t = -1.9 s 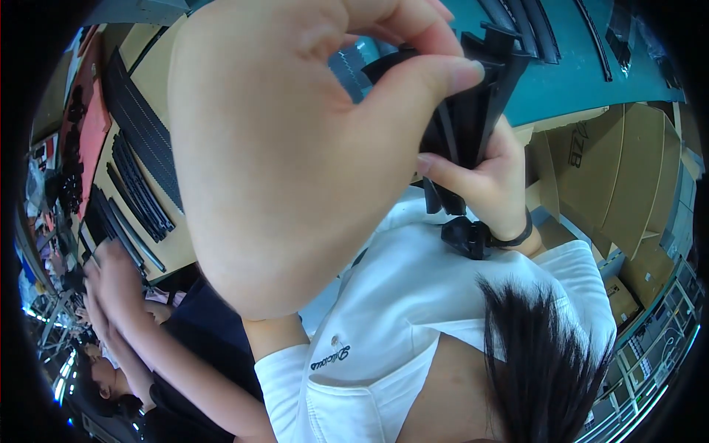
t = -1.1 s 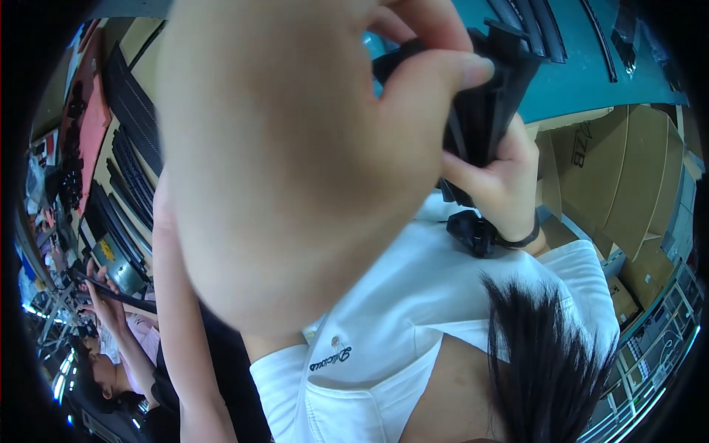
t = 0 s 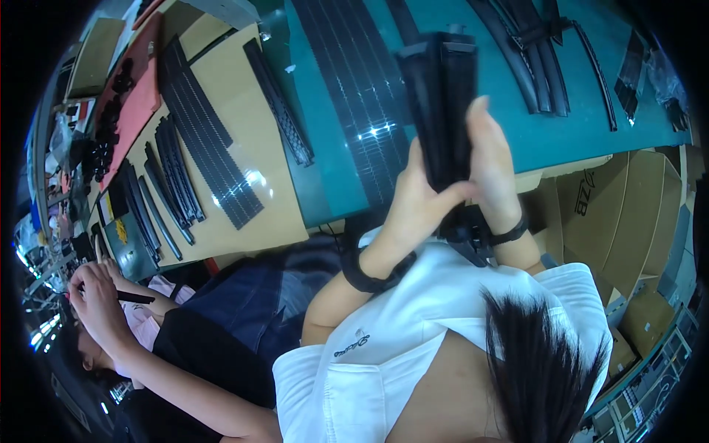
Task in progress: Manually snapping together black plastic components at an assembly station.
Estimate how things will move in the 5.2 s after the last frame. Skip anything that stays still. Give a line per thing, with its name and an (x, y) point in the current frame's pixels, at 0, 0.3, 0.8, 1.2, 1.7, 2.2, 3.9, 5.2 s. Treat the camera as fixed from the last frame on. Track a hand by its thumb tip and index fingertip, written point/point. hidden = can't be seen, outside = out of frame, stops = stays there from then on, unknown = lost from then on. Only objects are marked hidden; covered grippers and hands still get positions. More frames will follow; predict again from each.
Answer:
bundle of black plastic strips: (442, 120) (410, 121) (151, 169) (157, 194) stops
long black plastic strip: hidden (454, 100) (541, 106) (496, 134) (464, 151) (400, 139) hidden hidden
bundle of black plastic strips: (539, 53) (539, 53) (539, 53) (539, 53) (539, 53) (540, 59) (453, 108) (440, 153)
left hand: (471, 180)/(433, 117) (442, 148)/(430, 123) (156, 175)/(148, 173) (138, 185)/(140, 165) (479, 173)/(481, 157) (315, 64)/(339, 73) (488, 146)/(467, 89) (485, 153)/(468, 116)
right hand: (457, 105)/(436, 98) (478, 64)/(444, 60) (588, 88)/(548, 59) (526, 90)/(503, 86) (520, 116)/(507, 108) (559, 29)/(553, 9) (442, 93)/(435, 40) (427, 99)/(441, 42)

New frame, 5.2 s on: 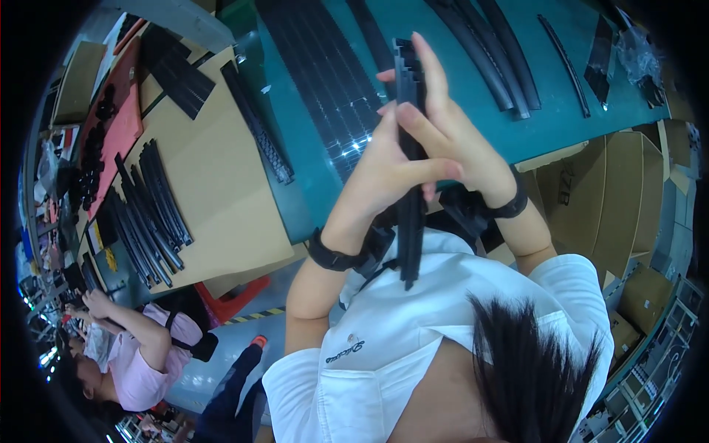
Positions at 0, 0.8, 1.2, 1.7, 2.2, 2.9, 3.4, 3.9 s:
bundle of black plastic strips: (411, 161) (361, 108) (400, 132) (417, 164) (462, 179) (492, 172) (467, 170) (453, 167)
long black plastic strip: hidden (492, 101) (429, 139) hidden hidden hidden hidden hidden
left hand: (457, 156)/(439, 122) (403, 79)/(382, 72) (428, 96)/(425, 98) (446, 92)/(465, 107) (487, 195)/(485, 199) (408, 175)/(401, 174) (400, 180)/(394, 178) unknown
right hand: (396, 109)/(407, 52) (507, 97)/(491, 89) (437, 199)/(430, 188) (505, 70)/(477, 26) (522, 107)/(491, 88) (491, 161)/(490, 154) (450, 187)/(451, 176) (430, 207)/(433, 197)

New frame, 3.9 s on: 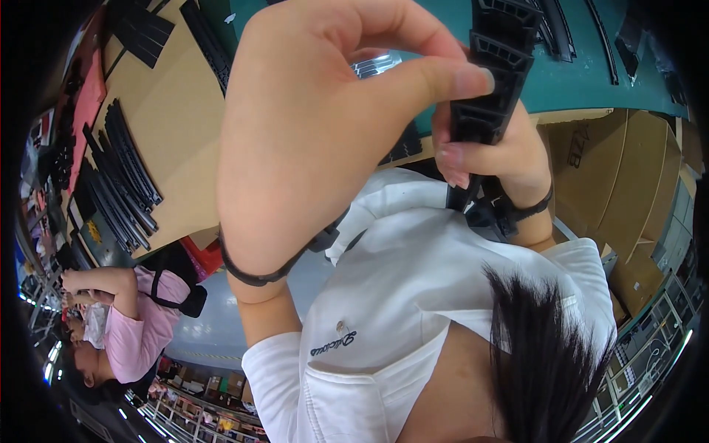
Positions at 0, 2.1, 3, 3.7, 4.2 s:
bundle of black plastic strips: (487, 102) (491, 102) (529, 97) (496, 111) (501, 118)
right hand: (438, 156)/(442, 142) (442, 154)/(447, 134) (491, 109)/(496, 100) (455, 171)/(461, 150) (458, 184)/(461, 159)

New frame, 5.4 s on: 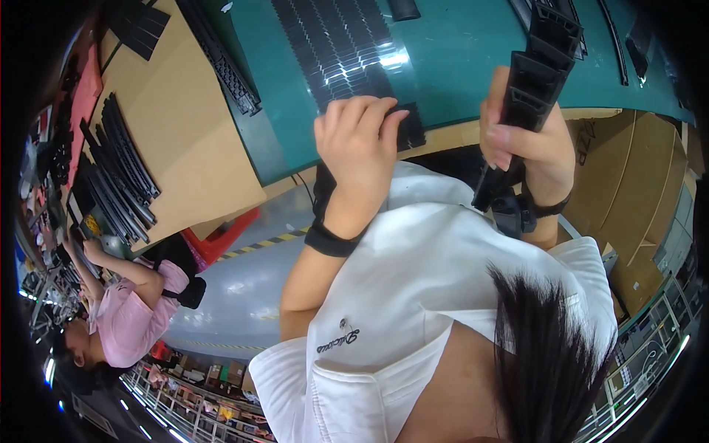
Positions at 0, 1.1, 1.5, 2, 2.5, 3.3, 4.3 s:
bundle of black plastic strips: (528, 102) (514, 106) (511, 113) (516, 114) (522, 111) (539, 110) (486, 107)
left hand: (397, 113)/(389, 105) (469, 110)/(458, 103) (442, 121)/(435, 110) (434, 115)/(427, 105) (426, 102)/(419, 93) (403, 103)/(390, 91) (377, 78)/(381, 72)
right hand: (489, 132)/(494, 118) (468, 155)/(469, 134) (457, 166)/(459, 144) (456, 164)/(461, 144) (455, 160)/(465, 142) (509, 130)/(506, 114) (452, 170)/(458, 146)

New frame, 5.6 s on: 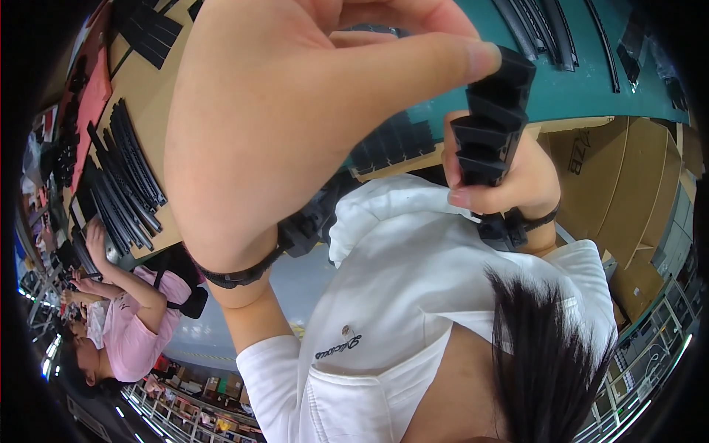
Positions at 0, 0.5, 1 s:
left hand: (383, 35)/(408, 38) (388, 28)/(418, 38) (426, 32)/(455, 43)
right hand: (459, 209)/(465, 175) (452, 207)/(456, 171) (452, 204)/(451, 173)

